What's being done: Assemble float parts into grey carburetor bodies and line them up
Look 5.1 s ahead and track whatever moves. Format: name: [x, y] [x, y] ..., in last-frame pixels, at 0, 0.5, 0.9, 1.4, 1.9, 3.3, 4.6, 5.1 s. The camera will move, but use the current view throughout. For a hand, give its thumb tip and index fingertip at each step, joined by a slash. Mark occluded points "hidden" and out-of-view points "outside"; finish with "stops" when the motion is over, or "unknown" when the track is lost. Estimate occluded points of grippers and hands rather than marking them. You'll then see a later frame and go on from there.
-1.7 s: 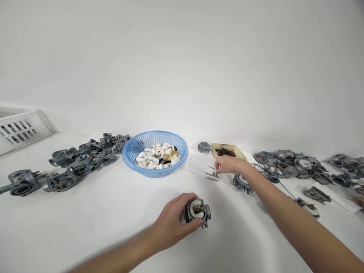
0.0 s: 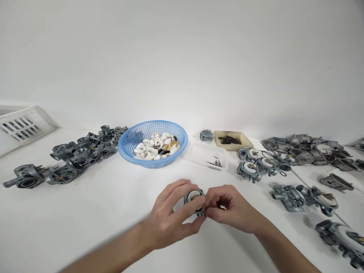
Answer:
small metal float pin: hidden hidden hidden [208, 188] [201, 192] [202, 190] [203, 191] [204, 197]
left hand: [199, 210]/[204, 200] [199, 217]/[204, 213] [204, 222]/[203, 206] [196, 205]/[198, 190] [197, 205]/[199, 191] [197, 204]/[199, 192] [196, 204]/[198, 192] [197, 216]/[198, 188]
right hand: [206, 212]/[207, 214] [205, 223]/[203, 219] [202, 221]/[202, 205] [208, 185]/[210, 185] [202, 189]/[203, 188] [202, 182]/[201, 190] [204, 190]/[203, 191] [207, 209]/[202, 192]

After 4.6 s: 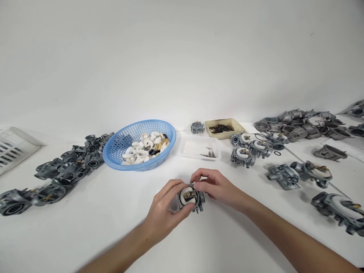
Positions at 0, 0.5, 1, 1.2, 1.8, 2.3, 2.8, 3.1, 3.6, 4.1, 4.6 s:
left hand: [189, 201]/[190, 188] [192, 212]/[190, 184] [194, 210]/[191, 188] [193, 211]/[191, 189] [194, 211]/[191, 189] [193, 211]/[191, 189] [193, 217]/[192, 187] [190, 213]/[189, 185] [186, 204]/[186, 188] stops
right hand: [193, 186]/[194, 187] [200, 204]/[193, 188] [201, 204]/[194, 190] [201, 203]/[194, 190] [200, 202]/[194, 191] [200, 202]/[194, 191] [198, 206]/[190, 188] [196, 206]/[189, 188] [200, 202]/[194, 186] stops

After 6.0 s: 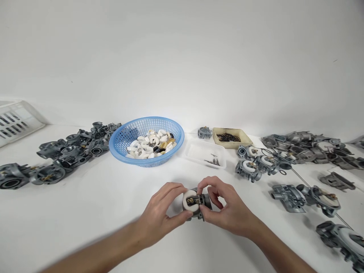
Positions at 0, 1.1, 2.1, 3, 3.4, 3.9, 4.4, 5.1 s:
right hand: [205, 207]/[199, 194] [203, 206]/[198, 193] [207, 206]/[196, 193] [206, 203]/[198, 193] [205, 208]/[197, 196] [203, 206]/[196, 194] [224, 205]/[213, 185] [263, 187]/[239, 175]

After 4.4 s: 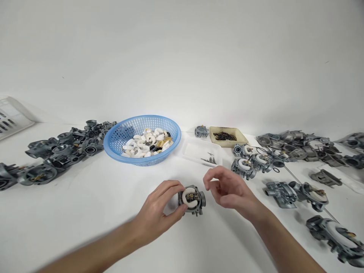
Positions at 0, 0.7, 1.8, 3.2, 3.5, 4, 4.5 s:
left hand: [183, 202]/[187, 191] [183, 209]/[187, 187] [184, 210]/[189, 188] stops
right hand: [219, 202]/[209, 183] [257, 184]/[234, 173] [218, 193]/[211, 182] [203, 205]/[191, 186] stops

